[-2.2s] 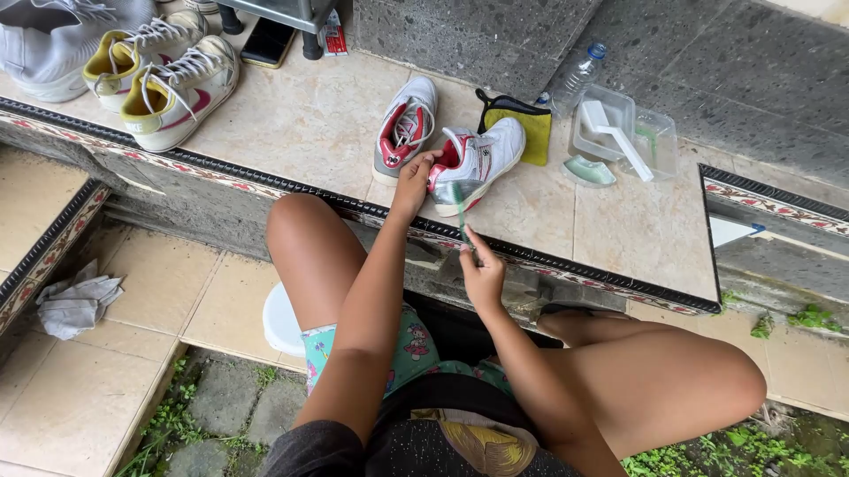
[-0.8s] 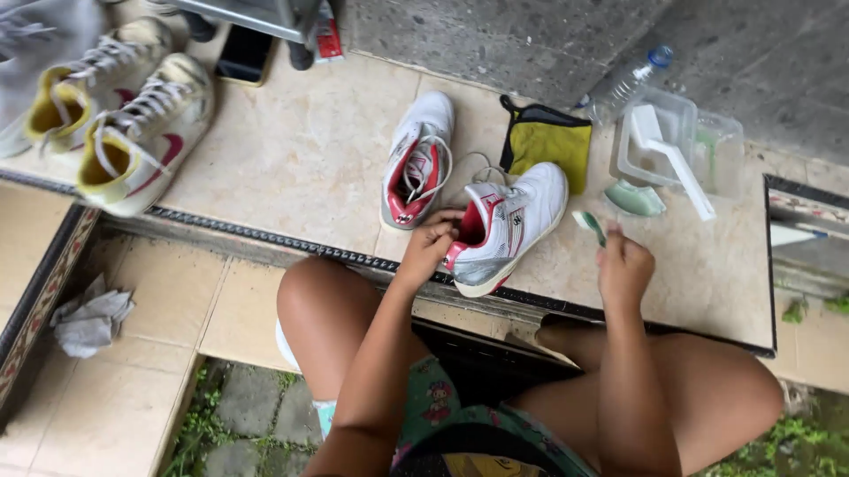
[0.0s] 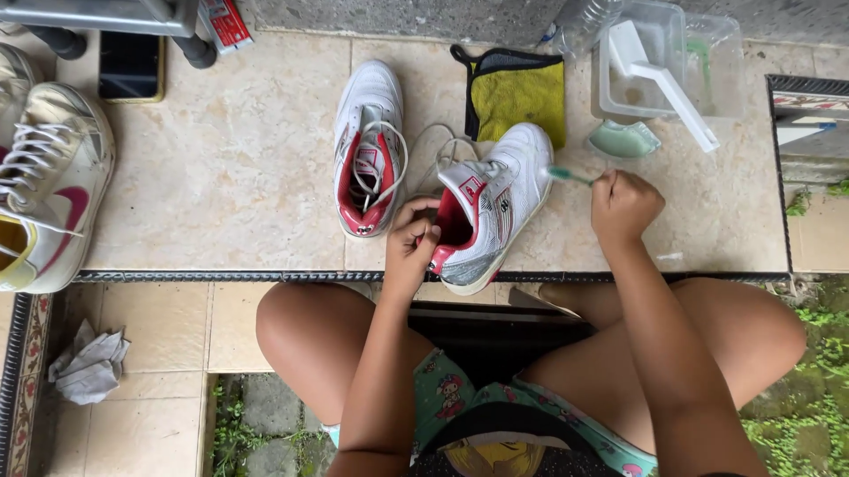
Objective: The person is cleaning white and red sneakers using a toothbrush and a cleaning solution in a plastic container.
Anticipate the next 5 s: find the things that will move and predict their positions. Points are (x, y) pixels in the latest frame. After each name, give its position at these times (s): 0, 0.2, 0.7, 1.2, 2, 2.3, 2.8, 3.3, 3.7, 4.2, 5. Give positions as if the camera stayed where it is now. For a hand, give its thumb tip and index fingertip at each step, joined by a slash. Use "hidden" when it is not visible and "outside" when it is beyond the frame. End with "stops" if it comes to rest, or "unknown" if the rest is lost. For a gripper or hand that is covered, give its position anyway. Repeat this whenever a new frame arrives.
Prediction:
white and red unlaced sneaker: (491, 208) (493, 207) (495, 206) (495, 205) (500, 206) (502, 206) (511, 211) (514, 215) (522, 217) (517, 217) (493, 192)
green toothbrush: (578, 179) (532, 240) (530, 238) (545, 211) (549, 193) (546, 193) (546, 210) (586, 172) (559, 235) (575, 215) (518, 265)
left hand: (439, 227)/(427, 250) (439, 228)/(429, 252) (441, 230)/(438, 248) (440, 233)/(439, 249) (445, 232)/(442, 247) (446, 235)/(444, 250) (473, 245)/(459, 256) (465, 239)/(459, 256) (484, 249)/(474, 263) (466, 242)/(465, 257) (428, 212)/(437, 233)
right hand: (617, 173)/(609, 202) (567, 218)/(568, 233) (561, 217)/(555, 238) (577, 201)/(572, 226) (588, 188)/(586, 228) (587, 192)/(584, 233) (589, 205)/(586, 245) (622, 172)/(613, 208) (589, 233)/(588, 274) (604, 215)/(595, 248) (528, 278)/(526, 283)

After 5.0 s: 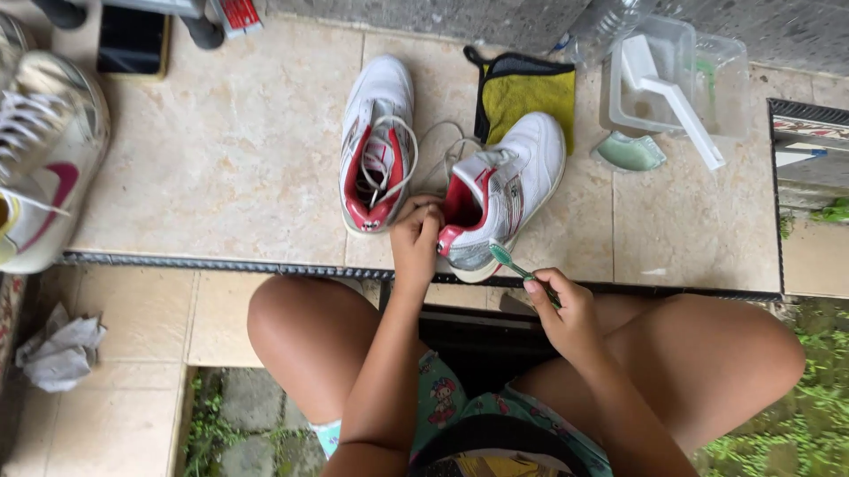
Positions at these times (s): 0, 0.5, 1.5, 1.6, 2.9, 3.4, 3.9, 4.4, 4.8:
green toothbrush: (521, 270) (503, 269) (497, 266) (533, 242) (542, 198) (518, 251) (516, 244) (540, 226) (506, 266)
right hand: (530, 284)/(528, 289) (519, 277)/(507, 280) (510, 277)/(515, 276) (547, 256)/(544, 259) (558, 210)/(556, 216) (539, 254)/(536, 255) (530, 243)/(554, 222) (557, 228)/(587, 219) (522, 258)/(551, 239)

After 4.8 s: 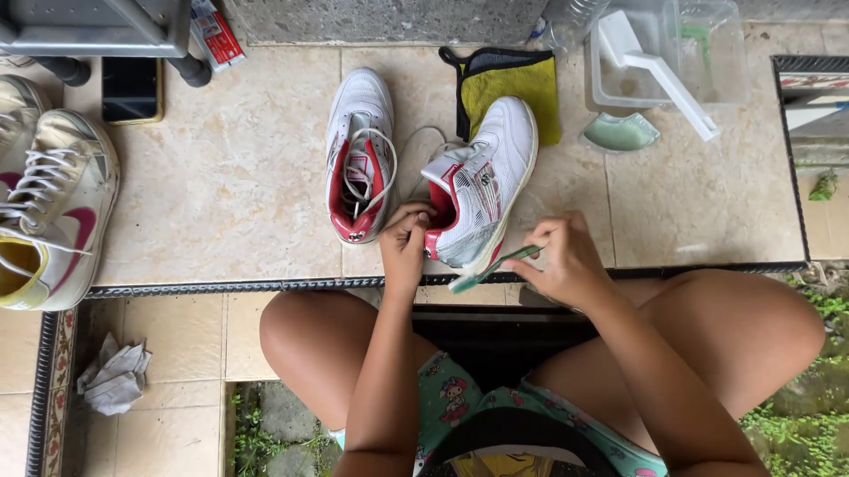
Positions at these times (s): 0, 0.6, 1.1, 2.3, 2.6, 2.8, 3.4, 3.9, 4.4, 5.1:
green toothbrush: (497, 266) (535, 236) (537, 235) (472, 265) (472, 260) (473, 275) (502, 261) (534, 230) (522, 249) (550, 224)
left hand: (425, 214)/(432, 237) (435, 215)/(441, 239) (430, 220)/(434, 243) (436, 228)/(431, 248) stops
right hand: (512, 257)/(541, 235) (546, 230)/(581, 210) (548, 233)/(580, 217) (479, 253)/(496, 245) (484, 244)/(495, 231) (484, 261)/(493, 250) (509, 255)/(540, 252) (543, 230)/(560, 212) (535, 239)/(532, 242) (562, 216)/(558, 221)

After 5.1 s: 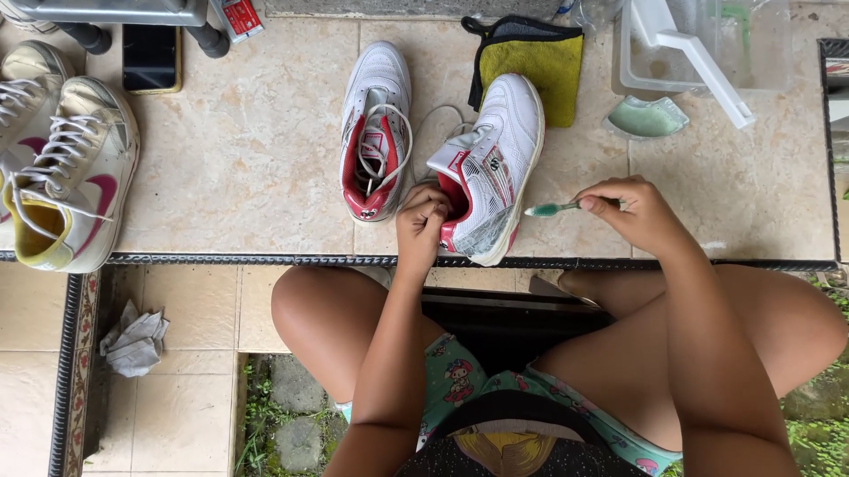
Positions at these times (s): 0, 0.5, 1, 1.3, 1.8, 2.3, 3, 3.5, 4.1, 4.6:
white and red unlaced sneaker: (490, 170) (489, 170) (489, 171) (488, 171) (489, 170) (490, 171) (490, 182) (485, 190) (484, 198) (488, 198)
green toothbrush: (566, 207) (520, 242) (537, 236) (524, 246) (546, 198) (543, 190) (553, 197) (569, 175) (561, 176) (507, 226)
left hand: (447, 205)/(443, 228) (447, 205)/(443, 227) (447, 204)/(444, 226) (445, 205)/(442, 227) (447, 204)/(442, 227) (445, 204)/(439, 229) (441, 210)/(428, 233) (445, 218)/(424, 237) (431, 207)/(423, 226) (435, 210)/(436, 233)
right hand: (579, 199)/(575, 204) (539, 237)/(544, 237) (553, 238)/(550, 242) (541, 243)/(540, 243) (554, 207)/(548, 213) (559, 197)/(559, 205) (562, 207)/(557, 217) (584, 190)/(590, 197) (577, 190)/(592, 207) (528, 241)/(544, 257)

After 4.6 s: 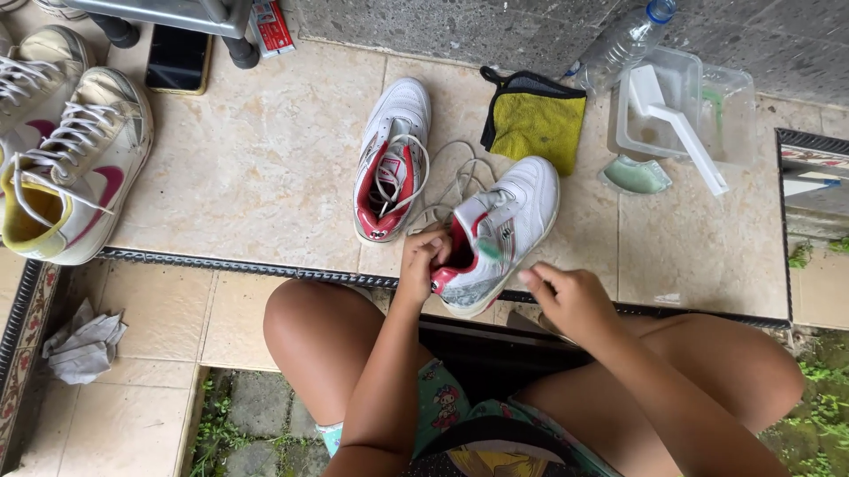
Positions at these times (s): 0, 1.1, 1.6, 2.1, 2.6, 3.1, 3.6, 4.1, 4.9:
green toothbrush: (508, 262) (557, 244) (590, 213) (573, 226) (578, 223) (577, 222) (581, 219) (574, 225) (656, 208)
left hand: (444, 241)/(441, 263) (456, 250)/(454, 271) (464, 258)/(460, 279) (423, 236)/(431, 256) stops
right hand: (527, 278)/(540, 295) (566, 257)/(572, 278) (600, 229)/(592, 248) (581, 236)/(575, 249) (586, 240)/(580, 228) (587, 238)/(581, 226) (590, 236)/(585, 222) (583, 239)/(578, 227) (657, 236)/(661, 224)

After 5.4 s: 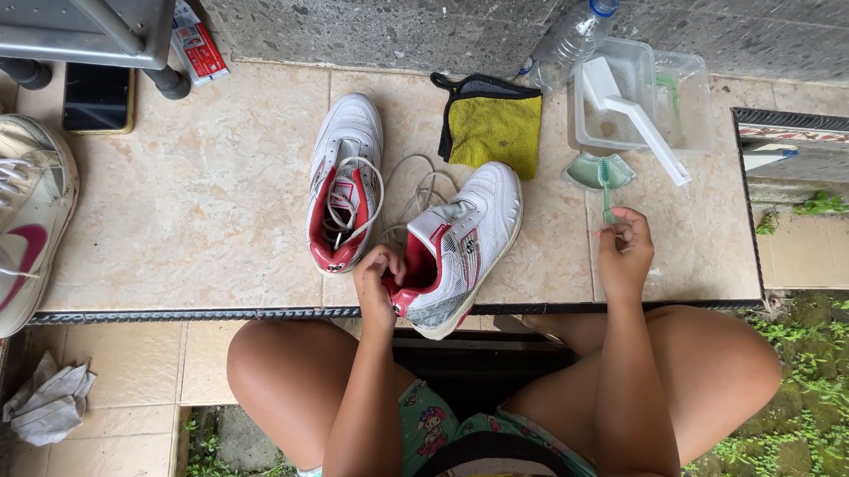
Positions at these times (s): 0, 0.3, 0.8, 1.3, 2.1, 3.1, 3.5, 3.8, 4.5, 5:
green toothbrush: (608, 203) (618, 208) (638, 177) (562, 186) (559, 189) (564, 204) (586, 192) (618, 213) (607, 231) (611, 232)
left hand: (387, 259)/(399, 277) (373, 260)/(400, 275) (345, 264)/(396, 277) (370, 263)/(401, 275) (386, 265)/(404, 277) (387, 264)/(403, 277) (386, 262)/(403, 276) (382, 261)/(396, 278) stops
right hand: (610, 230)/(613, 214) (598, 234)/(621, 223) (685, 189)/(694, 174) (607, 181)/(607, 182) (599, 177)/(602, 184) (608, 180)/(610, 171) (638, 197)/(634, 183) (660, 209)/(685, 217) (644, 226)/(672, 241) (652, 234)/(676, 247)

